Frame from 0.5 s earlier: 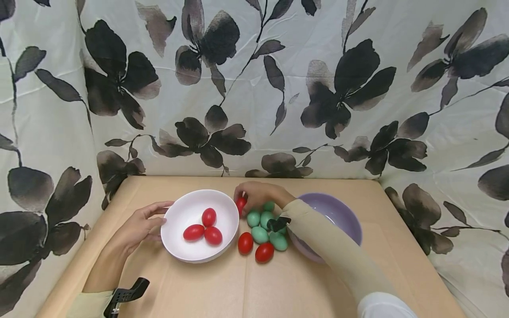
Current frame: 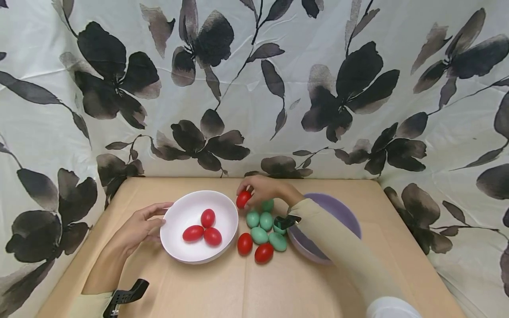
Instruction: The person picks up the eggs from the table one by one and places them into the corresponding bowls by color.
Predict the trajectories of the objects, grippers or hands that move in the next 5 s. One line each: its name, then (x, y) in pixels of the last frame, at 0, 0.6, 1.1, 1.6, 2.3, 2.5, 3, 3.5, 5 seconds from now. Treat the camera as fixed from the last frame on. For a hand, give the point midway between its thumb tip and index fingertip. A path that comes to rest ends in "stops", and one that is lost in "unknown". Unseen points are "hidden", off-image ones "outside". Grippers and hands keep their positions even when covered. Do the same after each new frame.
red egg: (244, 199) (245, 197) (244, 198) (235, 208) (225, 214) (223, 214) (215, 212) (208, 219) (208, 220)
left hand: (166, 213) (168, 212) (167, 213) (160, 215) (158, 217) (159, 216) (161, 208) (156, 210) (160, 203)
right hand: (240, 202) (242, 200) (240, 202) (231, 211) (220, 219) (218, 218) (210, 216) (202, 223) (202, 223)

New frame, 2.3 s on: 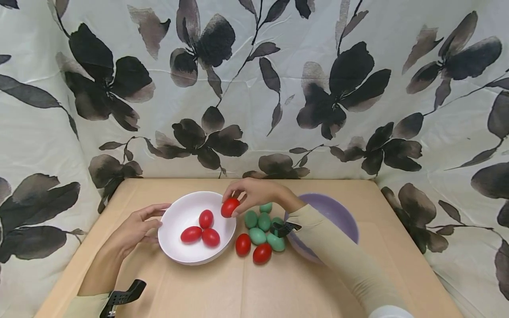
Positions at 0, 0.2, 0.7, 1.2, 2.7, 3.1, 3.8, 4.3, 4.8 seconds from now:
red egg: (231, 207) (228, 208) (221, 207) (215, 213) (213, 216) (215, 223) stops
left hand: (164, 215) (165, 214) (166, 206) (162, 208) (165, 202) (164, 207) (164, 209) (165, 208) (167, 206)
right hand: (226, 211) (224, 211) (216, 210) (208, 217) (208, 217) (211, 222) (218, 219) (229, 222) (240, 227)

